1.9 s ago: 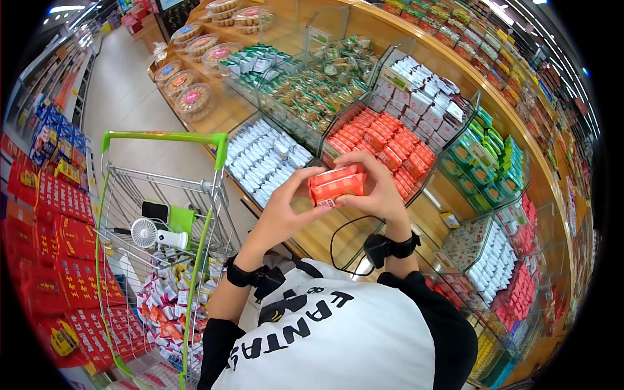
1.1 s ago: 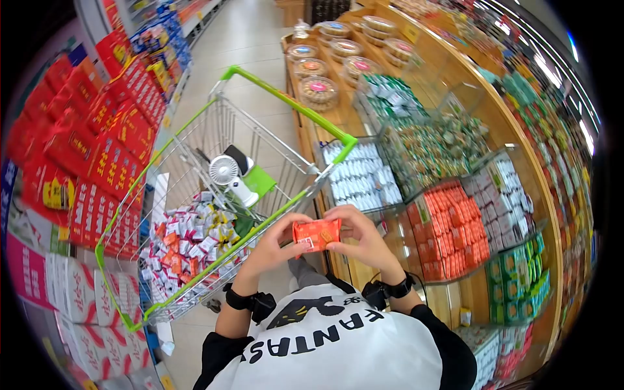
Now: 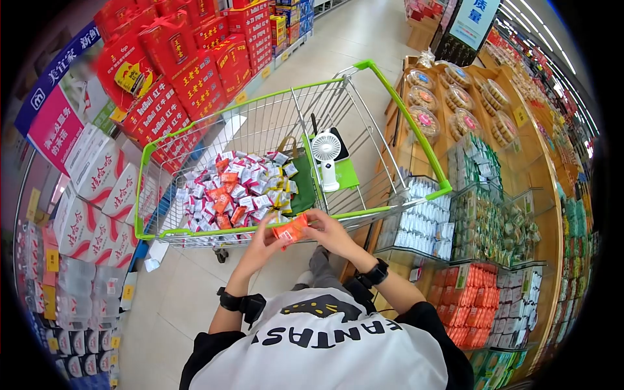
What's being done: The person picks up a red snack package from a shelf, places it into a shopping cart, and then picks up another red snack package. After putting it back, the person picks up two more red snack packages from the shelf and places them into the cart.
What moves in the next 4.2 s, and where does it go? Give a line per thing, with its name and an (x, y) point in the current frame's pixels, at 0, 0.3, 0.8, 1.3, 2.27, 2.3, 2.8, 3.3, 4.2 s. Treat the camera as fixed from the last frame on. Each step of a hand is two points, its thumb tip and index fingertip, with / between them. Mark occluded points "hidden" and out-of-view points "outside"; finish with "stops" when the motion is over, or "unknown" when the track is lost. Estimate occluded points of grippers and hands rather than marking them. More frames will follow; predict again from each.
red snack packages: (291, 231) (261, 218) (240, 208) (216, 183) (229, 201) (230, 202) (232, 203) (233, 189) (233, 189)
left hand: (286, 237)/(277, 213) (251, 221)/(247, 215) (227, 209)/(228, 210) (204, 180)/(205, 181) (219, 204)/(217, 201) (221, 207)/(219, 205) (222, 206)/(222, 207) (201, 190)/(204, 186) (264, 203)/(268, 200)
right hand: (303, 228)/(303, 213) (272, 216)/(273, 207) (245, 203)/(250, 201) (222, 179)/(224, 176) (228, 196)/(238, 199) (230, 199)/(239, 201) (238, 202)/(239, 198) (248, 193)/(246, 181) (341, 217)/(333, 213)

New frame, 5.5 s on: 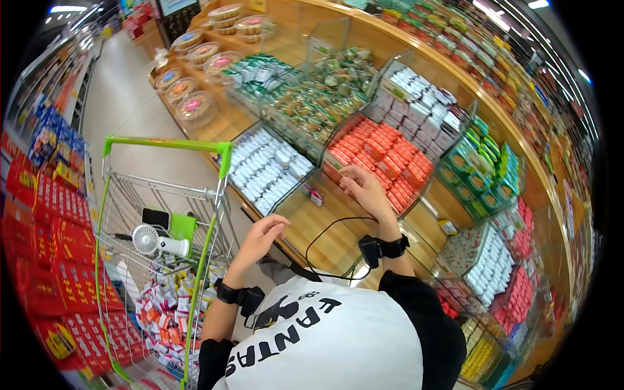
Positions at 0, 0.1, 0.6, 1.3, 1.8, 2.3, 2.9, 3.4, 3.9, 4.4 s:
red snack packages: hidden hidden hidden hidden hidden (388, 165) (392, 165) (389, 146) (250, 220) (221, 273)
left hand: (282, 224)/(289, 223) (299, 220)/(305, 220) (341, 209)/(344, 209) (348, 210)/(349, 208) (344, 214)/(345, 210) (323, 219)/(325, 214) (299, 224)/(303, 218) (283, 227)/(286, 220) (227, 240)/(225, 226) (211, 283)/(196, 257)
right hand: (346, 178)/(341, 172) (357, 177)/(354, 171) (396, 176)/(404, 166) (387, 171)/(399, 156) (388, 172)/(396, 159) (385, 170)/(394, 159) (387, 169)/(398, 160) (380, 151)/(391, 143) (256, 222)/(247, 207) (225, 275)/(209, 260)

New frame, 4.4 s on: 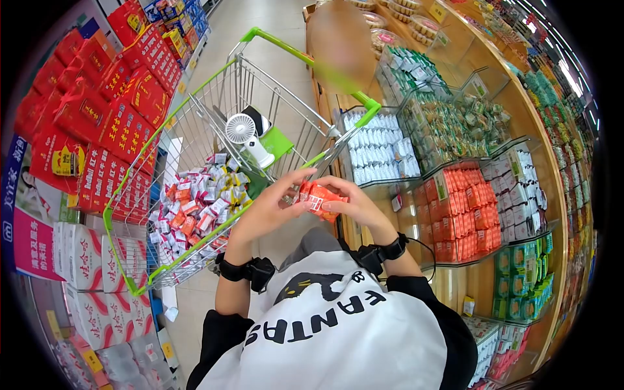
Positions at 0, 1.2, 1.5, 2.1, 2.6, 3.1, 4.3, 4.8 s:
red snack packages: (320, 200) (307, 218) (311, 215) (312, 212) (313, 209) (313, 204) (302, 213) (257, 225)
left hand: (305, 202)/(310, 171) (299, 243)/(289, 199) (298, 241)/(289, 201) (291, 232)/(290, 195) (281, 224)/(286, 185) (281, 204)/(280, 206) (278, 211)/(277, 214) (245, 226)/(236, 223)
right hand: (323, 205)/(314, 183) (316, 235)/(314, 202) (322, 228)/(323, 195) (325, 225)/(326, 190) (325, 222)/(327, 189) (323, 219)/(326, 188) (312, 227)/(308, 198) (270, 233)/(260, 206)

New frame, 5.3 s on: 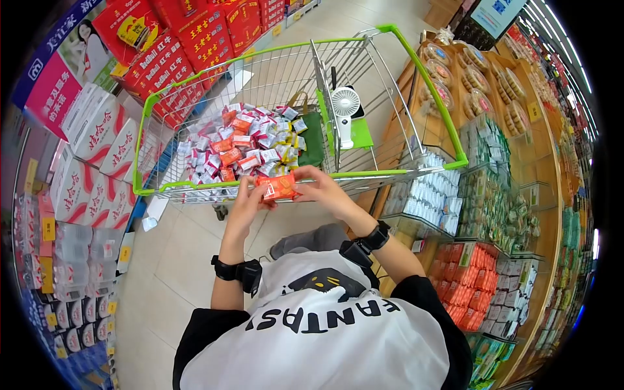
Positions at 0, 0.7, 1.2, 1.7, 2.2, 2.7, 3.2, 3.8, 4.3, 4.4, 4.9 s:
red snack packages: (276, 187) (229, 154) (230, 160) (227, 160) (234, 148) stops
left hand: (264, 182)/(260, 181) (213, 160)/(212, 158) (208, 164)/(210, 162) (209, 172)/(207, 164) (203, 172)/(206, 166) (267, 135)/(270, 137) (294, 116)/(293, 122) (298, 157)/(294, 160) (301, 185)/(296, 183) stops
right hand: (295, 184)/(293, 172) (232, 155)/(236, 145) (234, 157)/(237, 148) (233, 163)/(239, 150) (259, 157)/(255, 154) (306, 163)/(312, 160) (307, 164)/(312, 162) (308, 168)/(316, 172) stops

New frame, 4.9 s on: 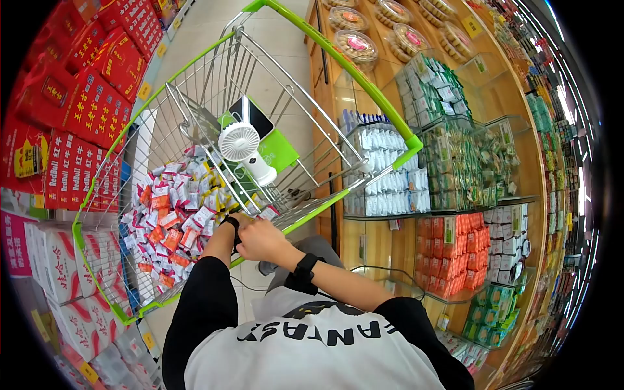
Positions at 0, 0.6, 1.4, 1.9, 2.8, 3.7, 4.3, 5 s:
left hand: (252, 227)/(247, 228) (249, 229)/(244, 229) (248, 233)/(242, 233) (247, 227)/(241, 227) (125, 259)/(126, 251) (193, 273)/(195, 277) (191, 276)/(193, 280) (195, 279)/(196, 281)
right hand: (242, 243)/(252, 238) (242, 244)/(251, 238) (243, 245)/(252, 238) (240, 243)/(248, 236) (239, 237)/(248, 231) (240, 235)/(250, 229) (240, 241)/(247, 235) (283, 246)/(279, 241)

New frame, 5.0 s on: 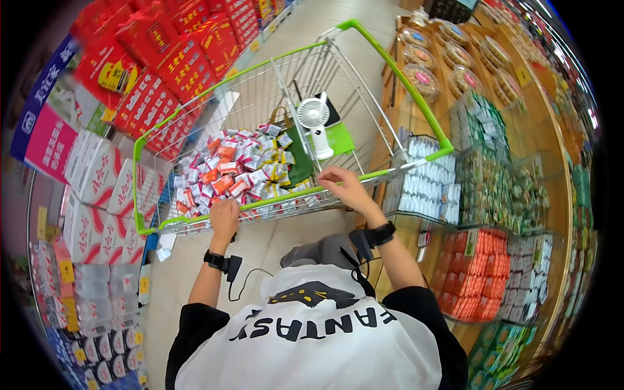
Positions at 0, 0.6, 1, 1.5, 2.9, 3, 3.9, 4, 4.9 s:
red snack packages: hidden hidden hidden (505, 297) (495, 268) (495, 268) (457, 236) (449, 234) (413, 231)
left hand: (235, 200)/(234, 205) (355, 213)/(354, 212) (429, 249)/(427, 249) (442, 263)/(440, 264) (431, 251)/(427, 252) (431, 252)/(427, 253) (438, 238)/(451, 207) (432, 235)/(443, 206) (396, 222)/(406, 208)
right hand: (324, 180)/(323, 176) (478, 254)/(478, 251) (492, 295)/(492, 294) (500, 295)/(501, 295) (488, 266)/(500, 266) (488, 266)/(500, 266) (453, 243)/(464, 225) (446, 243)/(457, 223) (421, 235)/(422, 216)

